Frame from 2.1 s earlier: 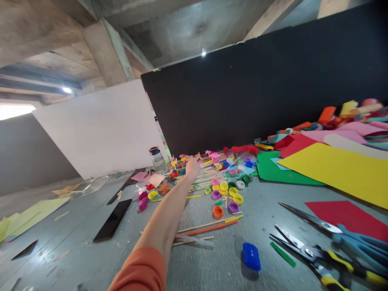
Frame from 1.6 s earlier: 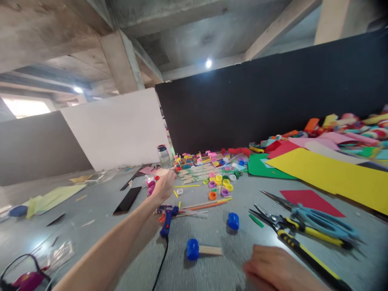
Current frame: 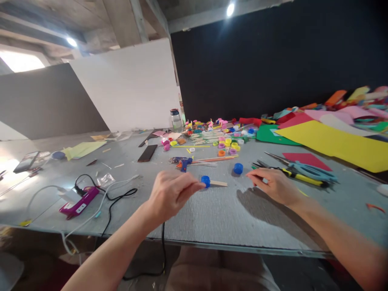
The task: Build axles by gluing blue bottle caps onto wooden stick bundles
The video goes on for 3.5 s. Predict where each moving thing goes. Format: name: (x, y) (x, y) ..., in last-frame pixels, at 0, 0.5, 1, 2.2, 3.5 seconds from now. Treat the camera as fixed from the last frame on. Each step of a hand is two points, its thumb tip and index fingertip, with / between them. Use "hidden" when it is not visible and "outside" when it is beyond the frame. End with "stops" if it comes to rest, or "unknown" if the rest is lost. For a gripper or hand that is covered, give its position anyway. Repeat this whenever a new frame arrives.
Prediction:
blue bottle cap wheel: (238, 169) (238, 169) (239, 167) (224, 177) (165, 195)
left hand: (200, 183)/(196, 191) (211, 192)/(214, 175) (210, 193)/(213, 176) (224, 177)/(225, 170) (173, 196)/(175, 180)
right hand: (250, 177)/(247, 179) (245, 179)/(242, 180) (240, 171)/(236, 162) (225, 182)/(221, 172) (183, 158)/(185, 161)

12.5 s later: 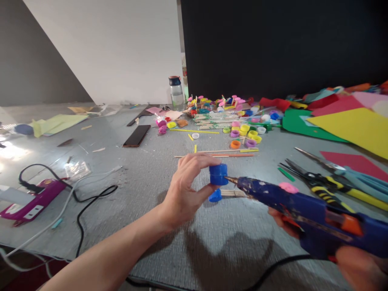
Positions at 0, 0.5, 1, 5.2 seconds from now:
blue hot glue gun: hidden (311, 203) (322, 201) hidden

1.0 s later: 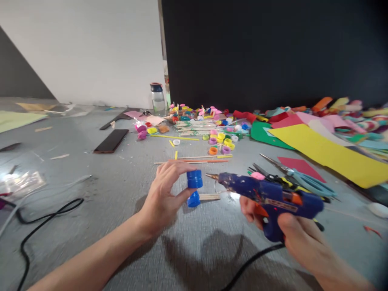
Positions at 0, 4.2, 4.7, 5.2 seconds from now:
blue hot glue gun: (274, 200) hidden (267, 206) (266, 206)

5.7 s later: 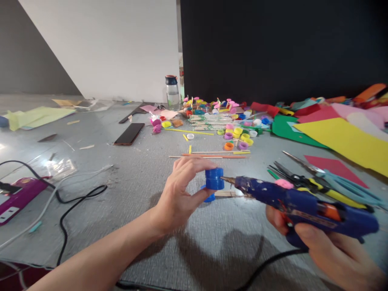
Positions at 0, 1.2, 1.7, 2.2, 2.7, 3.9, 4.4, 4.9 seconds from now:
blue bottle cap wheel: (215, 179) (188, 154) (137, 129) (169, 144) (243, 187) (252, 192) (251, 192) (250, 194)
wooden stick bundle with blue cap: (218, 195) (218, 195) (218, 195) (218, 195) (218, 195) (230, 191) stops
blue hot glue gun: (302, 208) (287, 170) (231, 159) (193, 152) (165, 147) stops
left hand: (214, 184)/(219, 170) (192, 164)/(183, 145) (149, 142)/(123, 118) (177, 155)/(163, 135) (242, 201)/(240, 174) (230, 192)/(228, 193) stops
right hand: (288, 225)/(271, 223) (291, 175)/(263, 184) unknown

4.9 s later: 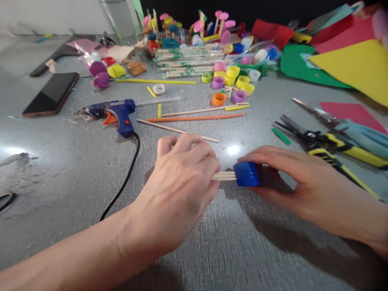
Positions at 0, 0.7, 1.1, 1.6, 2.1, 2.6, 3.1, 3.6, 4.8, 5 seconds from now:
blue bottle cap wheel: (247, 174) (243, 171) (245, 170) (247, 166) (249, 166) (247, 167) (245, 166) (244, 166) stops
wooden stick bundle with blue cap: (221, 176) (201, 173) (204, 172) (207, 171) (208, 171) (230, 171) (232, 169) (225, 170) (225, 167) (224, 167)
left hand: (217, 177)/(217, 180) (185, 190)/(179, 176) (189, 182)/(177, 181) (189, 183)/(181, 181) (190, 183)/(182, 178) (224, 171)/(205, 170) (228, 169)/(220, 178) (224, 170)/(217, 176) stops
right hand: (249, 186)/(239, 170) (245, 183)/(238, 166) (248, 179)/(238, 164) (248, 174)/(240, 162) (248, 176)/(242, 161) (245, 178)/(239, 163) (244, 177)/(239, 161) stops

